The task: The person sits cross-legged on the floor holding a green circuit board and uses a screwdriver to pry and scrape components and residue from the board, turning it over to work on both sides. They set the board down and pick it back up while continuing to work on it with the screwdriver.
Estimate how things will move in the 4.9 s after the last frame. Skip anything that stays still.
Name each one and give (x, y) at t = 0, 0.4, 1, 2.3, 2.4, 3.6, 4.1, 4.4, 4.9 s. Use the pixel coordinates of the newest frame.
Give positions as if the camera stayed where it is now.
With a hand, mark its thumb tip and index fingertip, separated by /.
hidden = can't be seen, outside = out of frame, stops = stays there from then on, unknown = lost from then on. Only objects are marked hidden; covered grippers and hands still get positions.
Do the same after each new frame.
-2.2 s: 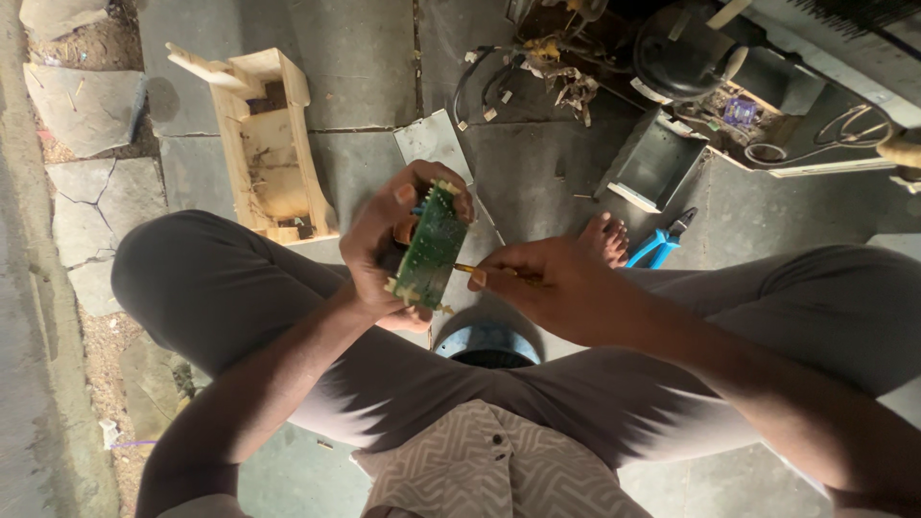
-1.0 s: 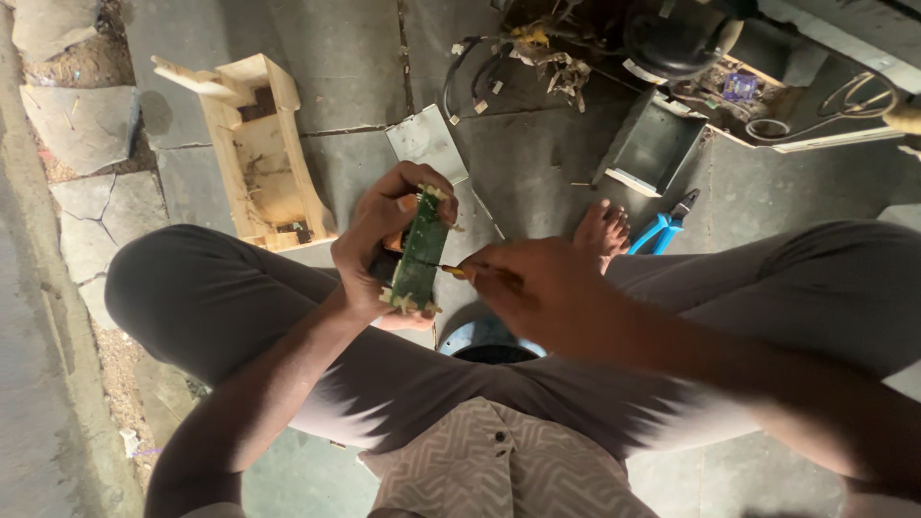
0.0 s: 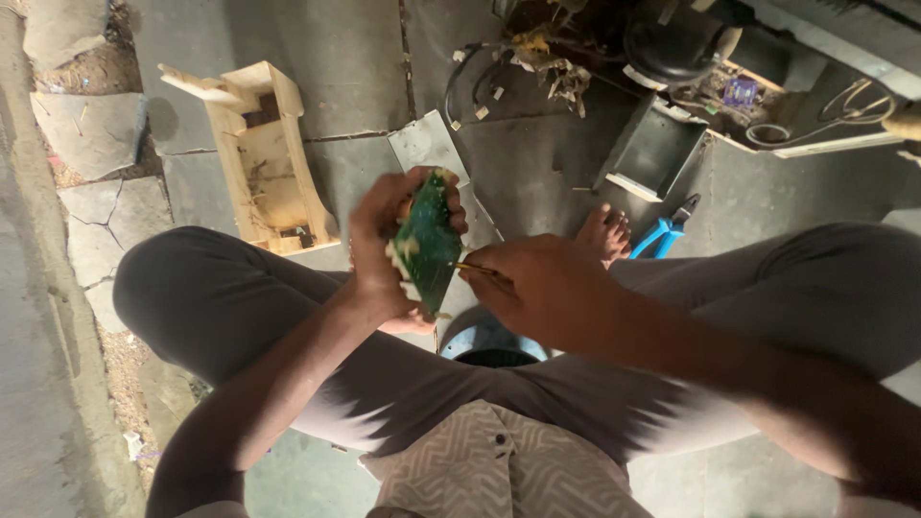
green circuit board: (427, 245) (444, 220) (437, 199) (436, 177) (434, 178) (453, 160) (462, 163) (469, 173) (461, 180)
yellow-handled screwdriver: (486, 273) (512, 248) (508, 214) (502, 191) (501, 190) (517, 179) stops
left hand: (406, 171)/(447, 179) (412, 162)/(450, 192) (416, 173)/(412, 153) (416, 207)/(373, 134) (413, 204)/(377, 159) (404, 187)/(397, 188) (401, 180)/(414, 185) (386, 177)/(401, 178) (373, 160)/(385, 174)
right hand: (471, 282)/(474, 278) (492, 256)/(488, 248) (480, 218)/(476, 215) (495, 190)/(496, 225) (494, 190)/(497, 225) (489, 190)/(496, 185) (493, 203)/(509, 191) (493, 202)/(512, 195) (493, 199)/(503, 207)

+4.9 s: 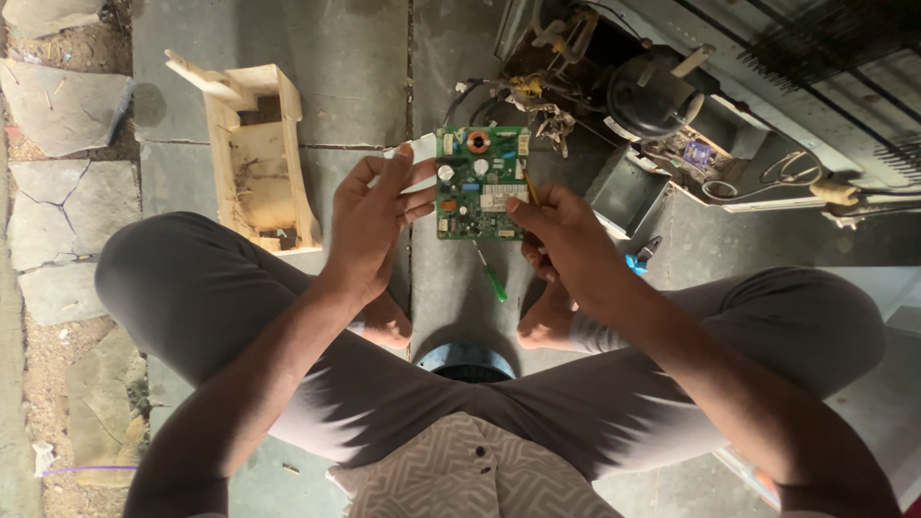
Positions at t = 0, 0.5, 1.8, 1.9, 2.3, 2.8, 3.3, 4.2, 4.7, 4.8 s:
green circuit board: (482, 183) (475, 182) (470, 195) (470, 197) (475, 193) (471, 192) (469, 194) (471, 201) stops
yellow-handled screwdriver: (532, 194) (525, 194) (531, 210) (531, 210) (534, 211) (532, 212) stops
left hand: (403, 154)/(409, 170) (411, 163)/(408, 150) (417, 185)/(419, 148) (421, 186)/(421, 150) (428, 190)/(422, 142) (419, 190)/(421, 159) (414, 195)/(422, 161) (409, 204)/(424, 175) (427, 203)/(420, 180) (428, 204)/(419, 182)
right hand: (510, 204)/(515, 214) (507, 204)/(511, 221) (500, 222)/(501, 217) (499, 223)/(499, 212) (499, 224)/(502, 201) (498, 222)/(507, 193) (500, 225)/(508, 198) stops

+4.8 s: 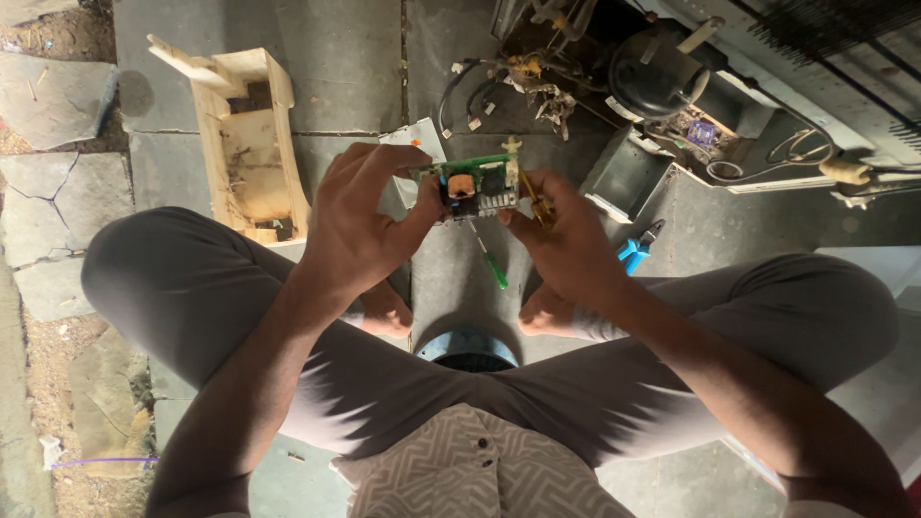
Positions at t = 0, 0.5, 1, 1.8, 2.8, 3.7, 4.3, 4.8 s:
green circuit board: (469, 187) (467, 186) (466, 185) (468, 182) (462, 193) (466, 182) (463, 172) (465, 168)
left hand: (431, 186)/(421, 162) (428, 185)/(419, 159) (423, 182)/(421, 152) (425, 173)/(420, 150) (425, 194)/(416, 170) (414, 173)/(410, 158) (380, 154)/(395, 153) (384, 140)/(399, 144)

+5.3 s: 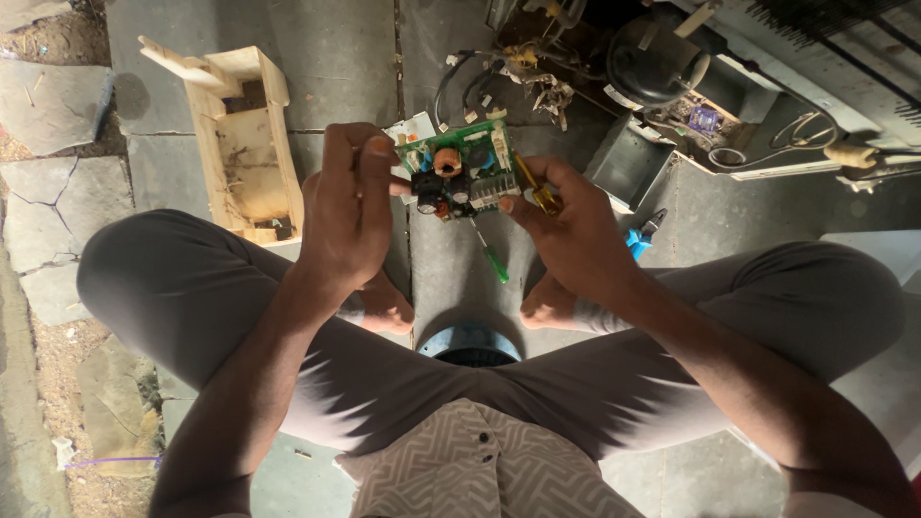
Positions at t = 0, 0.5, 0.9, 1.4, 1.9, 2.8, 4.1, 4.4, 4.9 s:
green circuit board: (458, 168) (461, 153) (470, 176) (445, 176) (427, 186) (438, 206) (430, 258) (420, 252) (408, 255)
yellow-handled screwdriver: (537, 187) (540, 178) (527, 219) (516, 217) (493, 224) (494, 245) (485, 285) (482, 284) (442, 290)
left hand: (378, 151)/(382, 139) (398, 155)/(375, 112) (442, 192)/(454, 146) (383, 129)/(474, 130) (334, 136)/(458, 134) (417, 182)/(459, 155) (428, 222)/(437, 231) (414, 196)/(434, 215) (419, 235)/(427, 231)
right hand: (505, 203)/(512, 173) (509, 194)/(520, 165) (484, 236)/(497, 197) (507, 229)/(489, 205) (495, 236)/(467, 211) (484, 258)/(465, 236) (485, 306)/(443, 273) (480, 296)/(435, 264) (433, 296)/(413, 288)

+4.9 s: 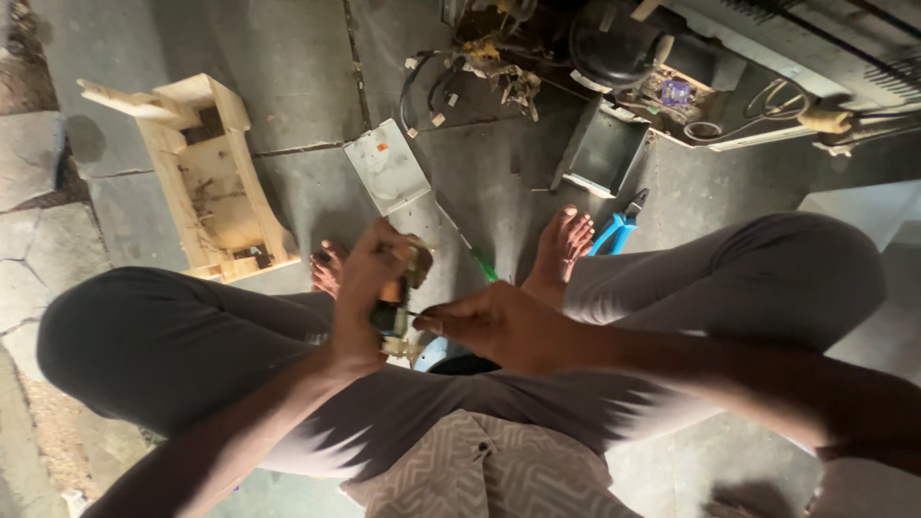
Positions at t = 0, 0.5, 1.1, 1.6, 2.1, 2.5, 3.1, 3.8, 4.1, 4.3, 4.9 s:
green circuit board: (399, 295) (409, 309) (369, 208) (336, 188) (320, 199) (318, 196) (316, 205) (326, 208) stops
yellow-handled screwdriver: (439, 318) (438, 320) (495, 238) (464, 216) (463, 218) (482, 203) (486, 204) (525, 166) (521, 167) (528, 176) (515, 224)
left hand: (407, 275)/(415, 266) (408, 283)/(416, 267) (344, 117)/(398, 136) (287, 74)/(366, 99) (271, 93)/(343, 114) (268, 93)/(340, 109) (265, 102)/(338, 121) (274, 108)/(347, 124) (272, 106)/(346, 123) (274, 109)/(347, 126) (270, 106)/(343, 119)
right hand: (430, 327)/(409, 319) (460, 336)/(434, 322) (478, 265)/(460, 233) (474, 243)/(453, 207) (472, 241)/(447, 211) (494, 220)/(472, 196) (497, 220)/(471, 201) (501, 208)/(500, 200) (497, 212)/(496, 203) (497, 222)/(498, 199) (477, 253)/(477, 233)

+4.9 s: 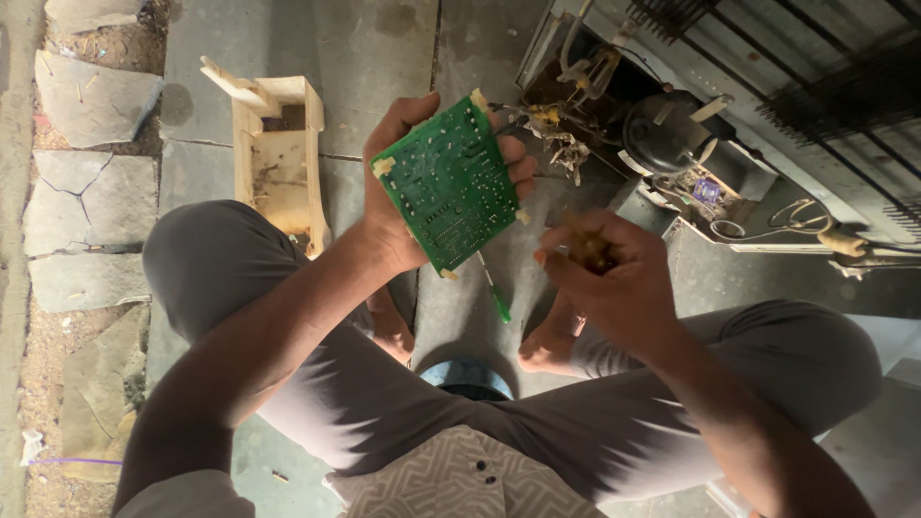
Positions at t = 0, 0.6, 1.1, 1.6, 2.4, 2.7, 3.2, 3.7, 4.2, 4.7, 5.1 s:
green circuit board: (448, 184) (445, 178) (455, 182) (461, 187) (461, 190) (471, 202) (481, 225) (478, 234) (449, 198) (441, 194) (452, 202)
yellow-handled screwdriver: (587, 243) (576, 240) (544, 254) (544, 250) (540, 253) (537, 260) (526, 265) (503, 263) (546, 249) (526, 245) (507, 254)
left hand: (431, 96)/(490, 118) (428, 92)/(490, 114) (437, 98)/(498, 122) (445, 102)/(507, 128) (445, 107)/(510, 134) (459, 132)/(497, 147) (503, 190)/(517, 179) (491, 194)/(511, 185) (434, 111)/(489, 133) (429, 106)/(486, 135) (438, 116)/(503, 147)
right hand: (547, 262)/(550, 245) (549, 252)/(553, 249) (535, 277)/(544, 231) (531, 275)/(540, 233) (533, 272)/(537, 239) (536, 274)/(529, 255) (526, 274)/(503, 265) (517, 284)/(509, 252) (560, 227)/(519, 256) (530, 259)/(523, 248) (518, 265)/(507, 264)

